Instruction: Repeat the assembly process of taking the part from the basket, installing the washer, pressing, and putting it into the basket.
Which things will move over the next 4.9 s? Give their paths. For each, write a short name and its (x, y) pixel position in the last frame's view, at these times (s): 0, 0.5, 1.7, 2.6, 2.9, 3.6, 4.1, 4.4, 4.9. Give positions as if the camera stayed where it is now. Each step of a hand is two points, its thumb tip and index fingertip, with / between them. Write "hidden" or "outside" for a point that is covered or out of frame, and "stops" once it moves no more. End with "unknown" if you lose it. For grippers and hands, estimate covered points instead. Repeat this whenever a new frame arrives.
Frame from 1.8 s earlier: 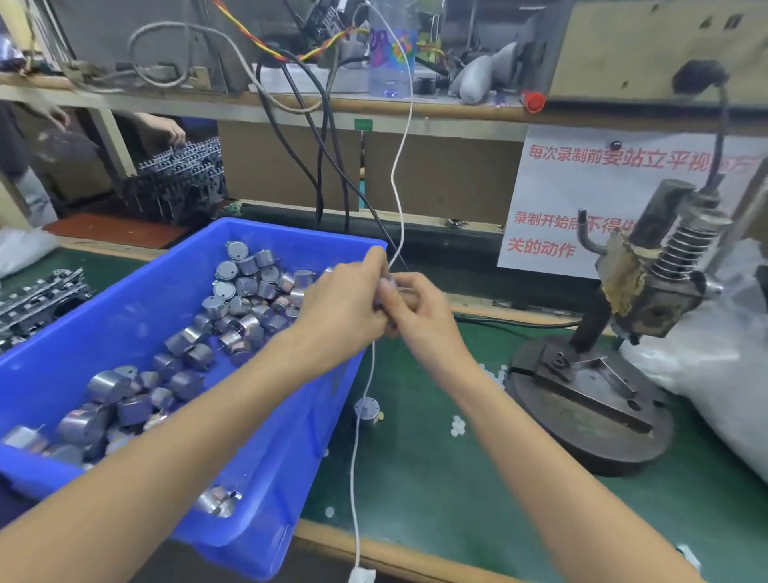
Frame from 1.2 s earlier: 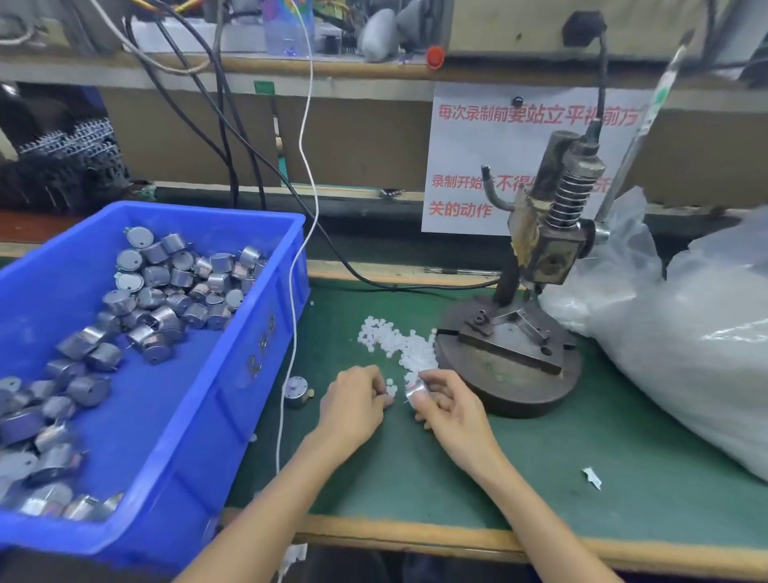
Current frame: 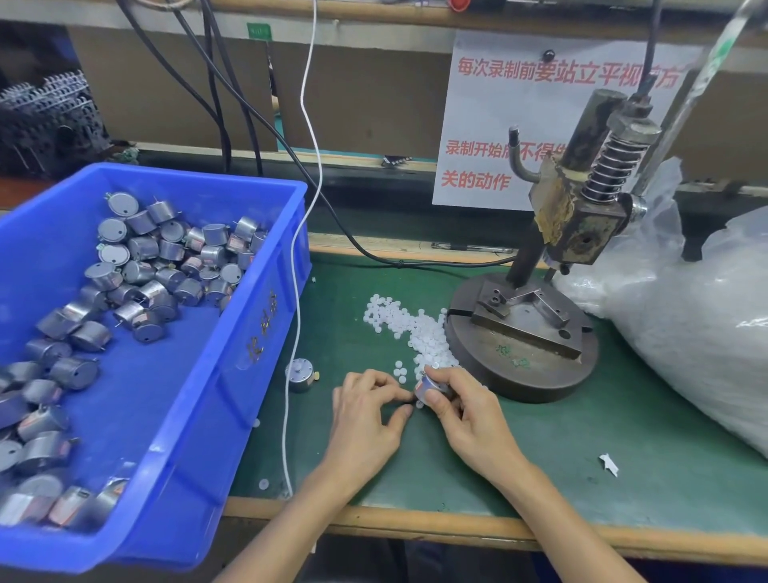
small silver cylindrical motor: (428, 387) (421, 392) (567, 306) (569, 295) (569, 296) (567, 299) outside outside outside
metal press lever with green tape: (690, 99) (690, 99) (690, 99) (690, 99) outside (760, 80) (682, 108) stops
left hand: (414, 399)/(419, 393) (411, 400)/(412, 390) (535, 314)/(525, 304) (539, 303)/(532, 284) (539, 302)/(530, 284) (533, 302)/(527, 283) (681, 460)/(674, 432) outside outside
right hand: (429, 390)/(424, 379) (420, 402)/(413, 380) (550, 305)/(535, 300) (702, 146)/(711, 106) (743, 132)/(731, 129) (670, 211)/(713, 151) (665, 423)/(645, 434) outside/(762, 566) outside

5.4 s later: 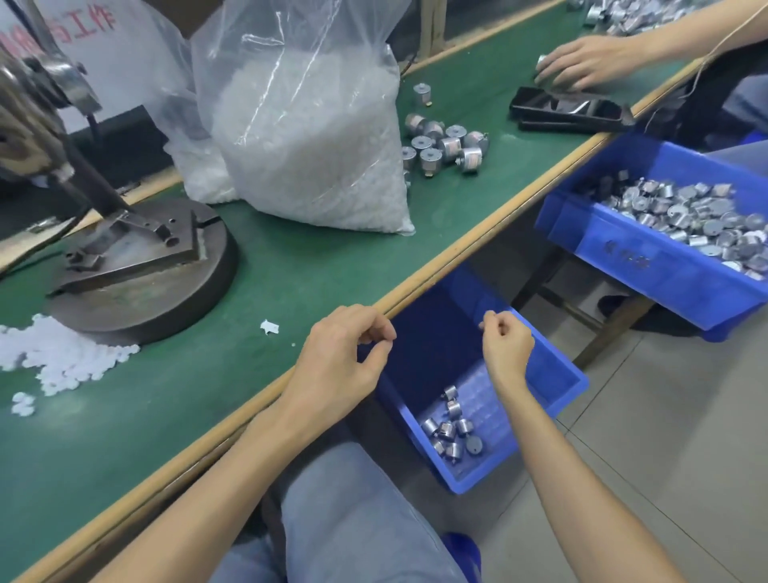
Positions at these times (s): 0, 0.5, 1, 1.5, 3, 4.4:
small silver cylindrical motor: hidden hidden hidden hidden (43, 381) (38, 437)
left hand: (380, 342)/(390, 341) (71, 341)/(79, 330) outside outside (55, 426)/(55, 428) (45, 456)/(20, 409)
right hand: (489, 318)/(484, 336) (150, 237)/(182, 274) outside outside (44, 390)/(23, 373) (52, 438)/(12, 433)

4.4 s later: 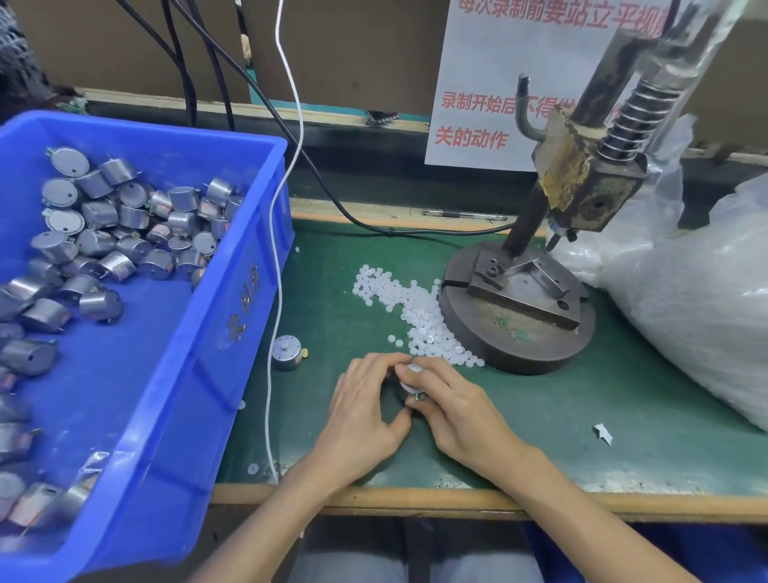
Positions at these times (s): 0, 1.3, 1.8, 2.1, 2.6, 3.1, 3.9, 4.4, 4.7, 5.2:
small silver cylindrical motor: (410, 387) (522, 281) (518, 276) (517, 276) (513, 272) (577, 332) outside outside hidden hidden
metal press lever with green tape: (708, 42) (708, 42) (708, 42) outside outside (711, 48) stops
left hand: (410, 406)/(414, 360) (540, 264)/(545, 267) (546, 278)/(534, 261) (546, 278)/(533, 259) (542, 275)/(525, 256) (619, 349)/(633, 335) outside outside outside (722, 461)/(724, 480)
right hand: (415, 394)/(396, 370) (538, 290)/(535, 303) (695, 129)/(707, 96) outside (718, 135)/outside (631, 325)/(633, 311) outside outside (739, 575)/(734, 557) (702, 417)/(702, 416)

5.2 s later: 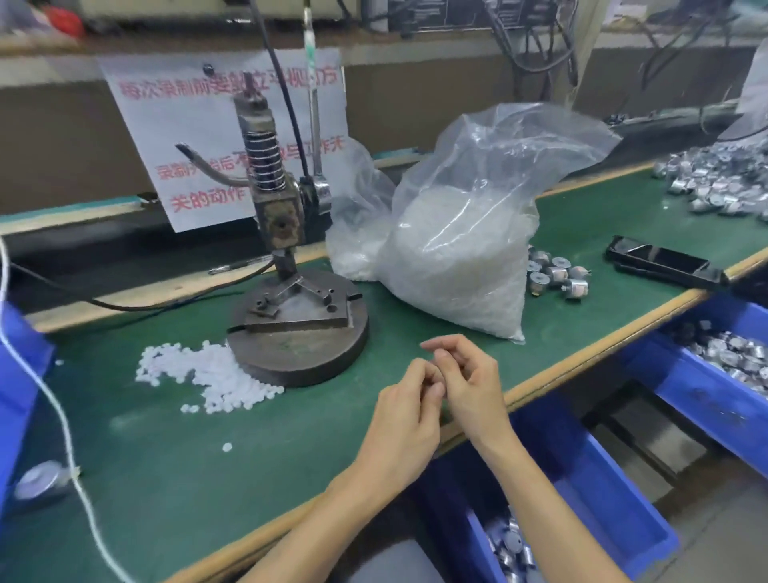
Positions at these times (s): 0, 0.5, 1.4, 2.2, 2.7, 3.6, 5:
small silver cylindrical motor: hidden hidden hidden (167, 337) (256, 402) (233, 422) (260, 364)
left hand: (438, 380)/(442, 393) (210, 360)/(219, 367) outside (139, 365)/(151, 350) (230, 434)/(235, 443) (229, 439)/(215, 406) (264, 360)/(267, 344)
right hand: (435, 351)/(421, 352) (222, 341)/(190, 349) outside (153, 352)/(153, 329) (255, 399)/(248, 397) (229, 425)/(229, 418) (274, 346)/(267, 360)

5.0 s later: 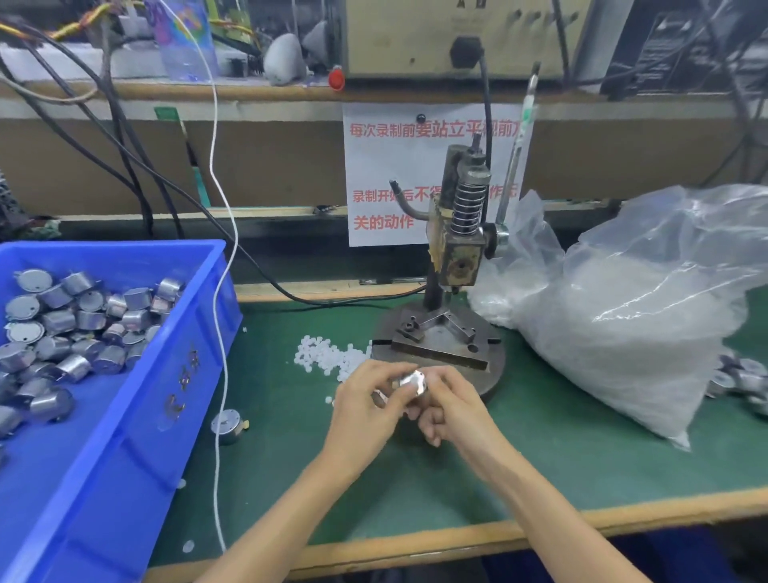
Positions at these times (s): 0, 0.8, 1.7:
small silver cylindrical motor: (410, 385) (443, 323) (443, 324)
metal press lever with green tape: (518, 144) (518, 144) (585, 215)
left hand: (417, 383)/(427, 371) (449, 330)/(439, 312) (450, 330)/(439, 312)
right hand: (423, 371)/(412, 382) (496, 284)/(485, 282) (521, 237)/(541, 210)

